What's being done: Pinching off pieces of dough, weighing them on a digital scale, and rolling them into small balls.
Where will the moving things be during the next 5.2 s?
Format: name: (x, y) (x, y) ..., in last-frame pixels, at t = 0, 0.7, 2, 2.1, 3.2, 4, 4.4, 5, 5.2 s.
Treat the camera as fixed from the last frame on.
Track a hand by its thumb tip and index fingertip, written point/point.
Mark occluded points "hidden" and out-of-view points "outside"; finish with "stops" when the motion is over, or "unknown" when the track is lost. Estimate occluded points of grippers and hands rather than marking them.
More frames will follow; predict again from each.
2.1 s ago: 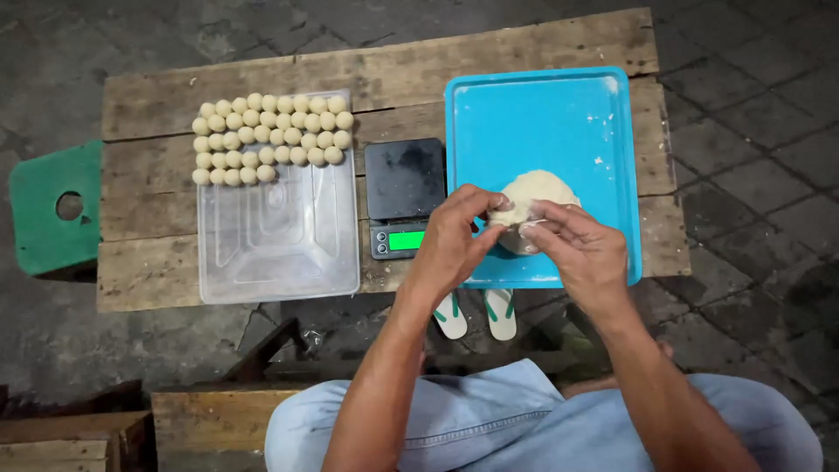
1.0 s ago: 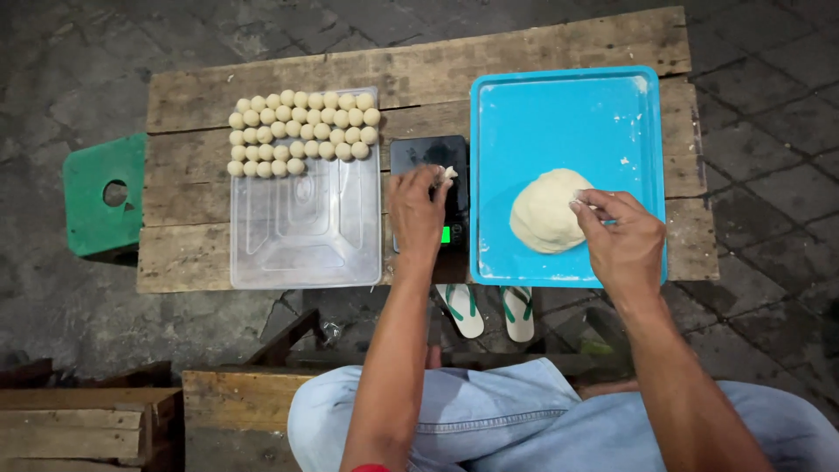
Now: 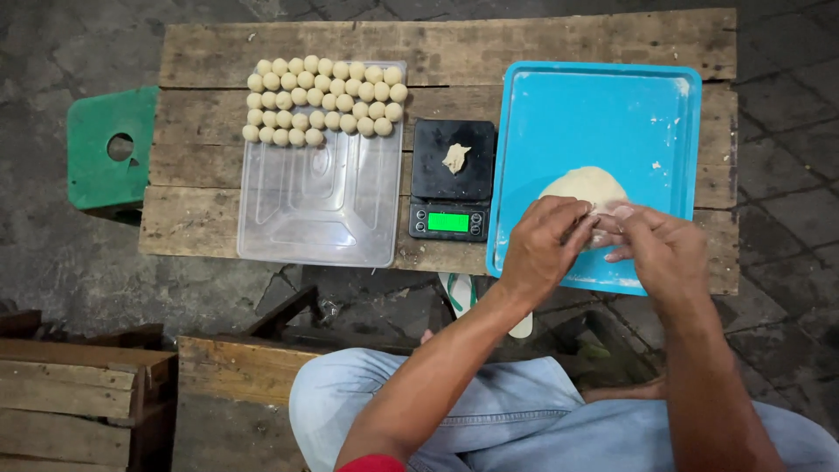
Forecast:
small dough piece: (455, 157) (455, 157) (455, 157) (455, 157) (455, 157) (455, 157) (455, 157) (466, 138) (469, 143)
left hand: (592, 224)/(588, 206) (586, 212)/(588, 206) (593, 221)/(587, 208) (595, 223)/(589, 208) (454, 156)/(447, 155) (513, 320)/(513, 315) (514, 301)/(507, 298) (509, 283)/(503, 284) (483, 253)/(472, 238)
right hand: (620, 212)/(606, 210) (605, 218)/(609, 210) (605, 215)/(616, 208) (604, 216)/(614, 209) (622, 210)/(627, 199) (588, 269)/(599, 258) (527, 212)/(538, 208) (457, 149)/(466, 135) (480, 144)/(480, 140)

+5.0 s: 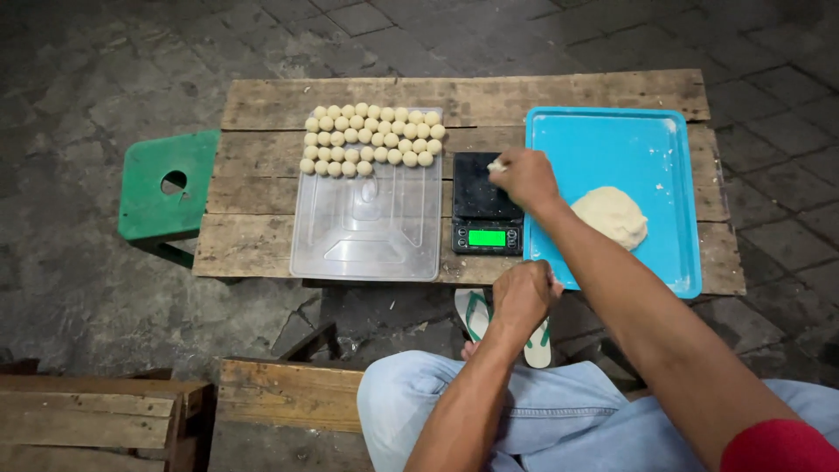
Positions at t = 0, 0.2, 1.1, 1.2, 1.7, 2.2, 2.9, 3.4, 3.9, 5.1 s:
small dough piece: (497, 167) (505, 166) (603, 222) (604, 219) (614, 224) (607, 218) (603, 215) (600, 232) (597, 252) (594, 239)
left hand: (553, 281)/(546, 284) (535, 249)/(521, 239) (599, 225)/(588, 220) (592, 226)/(583, 219) (599, 225)/(598, 229) (597, 222)/(587, 219) (583, 216)/(575, 211) (590, 197)/(599, 202) (559, 199)/(614, 207) (572, 193)/(601, 184)
right hand: (489, 175)/(497, 164) (516, 166)/(514, 164) (612, 239)/(618, 221) (616, 231)/(618, 215) (611, 231)/(617, 224) (607, 230)/(618, 214) (613, 225)/(628, 211) (585, 240)/(595, 224) (604, 249)/(592, 204) (585, 239)/(584, 185)

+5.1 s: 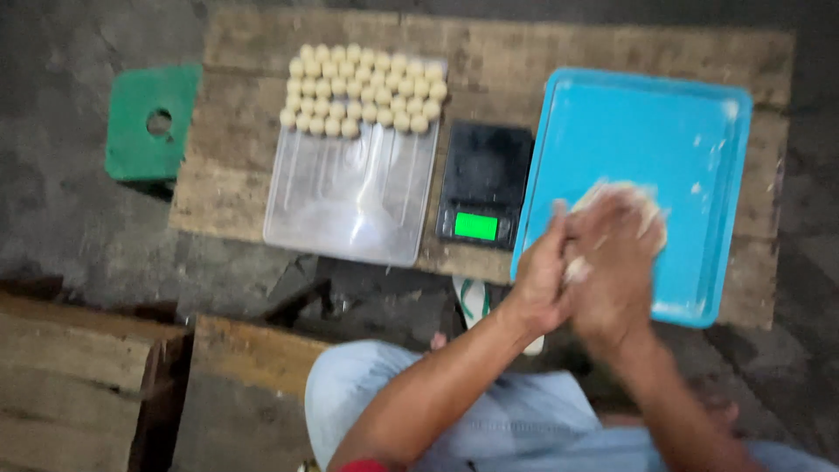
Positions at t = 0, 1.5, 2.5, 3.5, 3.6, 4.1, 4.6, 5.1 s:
small dough piece: (575, 270) (369, 139) (375, 136) stops
small dough piece: hidden hidden hidden hidden hidden (589, 215) (593, 219) (492, 165)
left hand: (568, 201)/(609, 193) (364, 144)/(354, 124) (591, 311)/(603, 308) (620, 245)/(592, 216) (619, 243)/(590, 211) (585, 217)/(575, 206) (595, 224)/(586, 208) (488, 173)/(482, 164)
right hand: (568, 265)/(579, 198) (676, 218)/(664, 193) (637, 242)/(658, 227) (661, 229)/(649, 211) (655, 233)/(634, 212) (629, 239)/(654, 233) (616, 236)/(654, 230) (656, 218)/(655, 209)

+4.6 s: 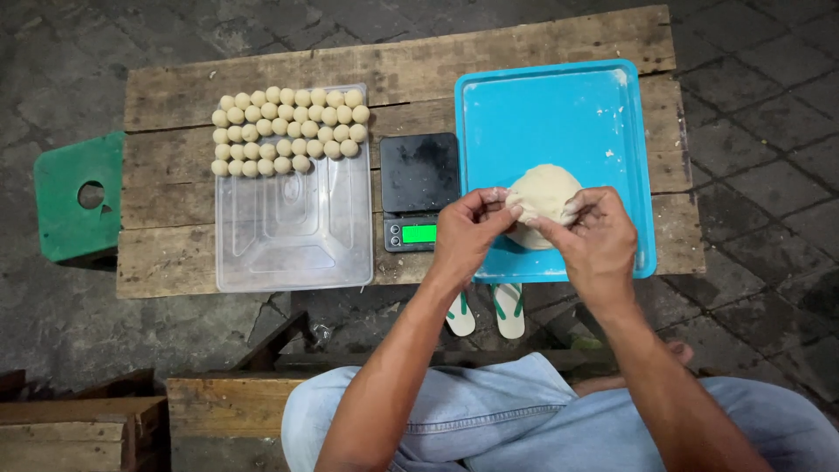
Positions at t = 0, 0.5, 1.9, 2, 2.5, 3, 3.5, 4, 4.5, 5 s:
small dough piece: (516, 205) (417, 171) stops
left hand: (517, 210)/(508, 196) (415, 179)/(408, 172) (535, 241)/(534, 226) (531, 228)/(528, 208) (515, 200)/(509, 188) (417, 174)/(415, 171) (488, 212)/(486, 202) (529, 288)/(537, 275) (524, 285)/(534, 275) (521, 283)/(532, 280)
right hand: (539, 217)/(570, 205) (567, 194)/(566, 186) (559, 206)/(568, 198) (563, 203)/(570, 194) (558, 203)/(550, 201) (557, 197)/(557, 203) (580, 187)/(579, 194) (572, 201)/(582, 194) (559, 218)/(572, 202) (561, 210)/(565, 201)

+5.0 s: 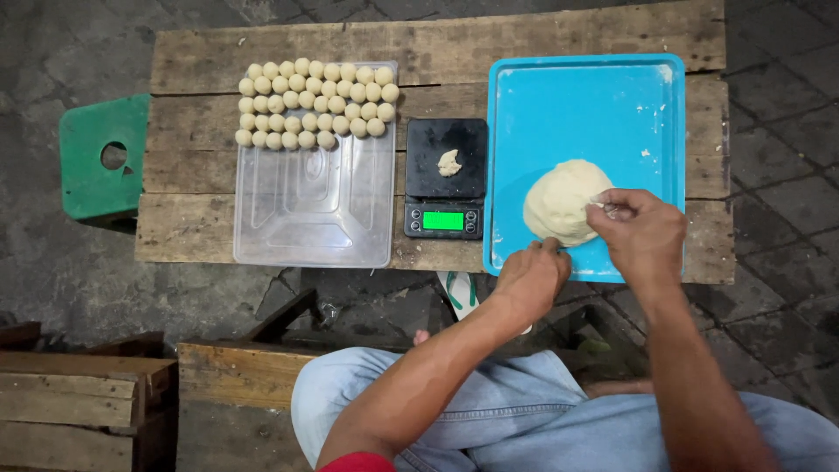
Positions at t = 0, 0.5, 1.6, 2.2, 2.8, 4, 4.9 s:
left hand: (541, 280)/(553, 278) (562, 221)/(548, 197) (533, 194)/(530, 183) (459, 173)/(451, 157) (420, 150)/(408, 124) (478, 353)/(473, 314) (504, 357)/(487, 352)
right hand: (593, 209)/(598, 199) (598, 193)/(584, 190) (571, 211)/(596, 169) (600, 197)/(615, 168) (613, 189)/(623, 166) (612, 296)/(614, 283) (616, 244)/(615, 232)

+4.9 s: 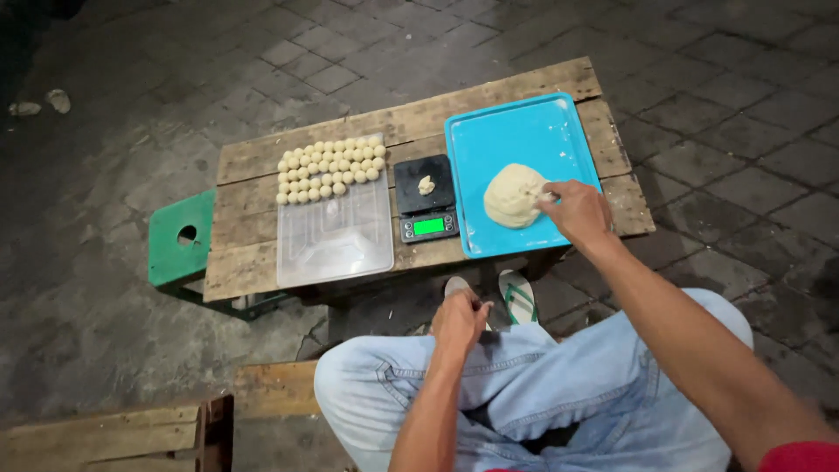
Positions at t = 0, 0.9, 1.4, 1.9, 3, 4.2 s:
small dough piece: (426, 185) (426, 185) (426, 185) (426, 185) (426, 185) (457, 179)
left hand: (489, 305)/(477, 307) (498, 228)/(480, 218) (484, 201)/(478, 196) (422, 181)/(425, 177) (527, 277)/(524, 277) (459, 184)/(452, 172)
right hand: (546, 202)/(545, 197) (528, 169)/(522, 180) (531, 164)/(519, 196) (547, 145)/(543, 169) (528, 185)/(532, 178) (509, 193)/(510, 175)

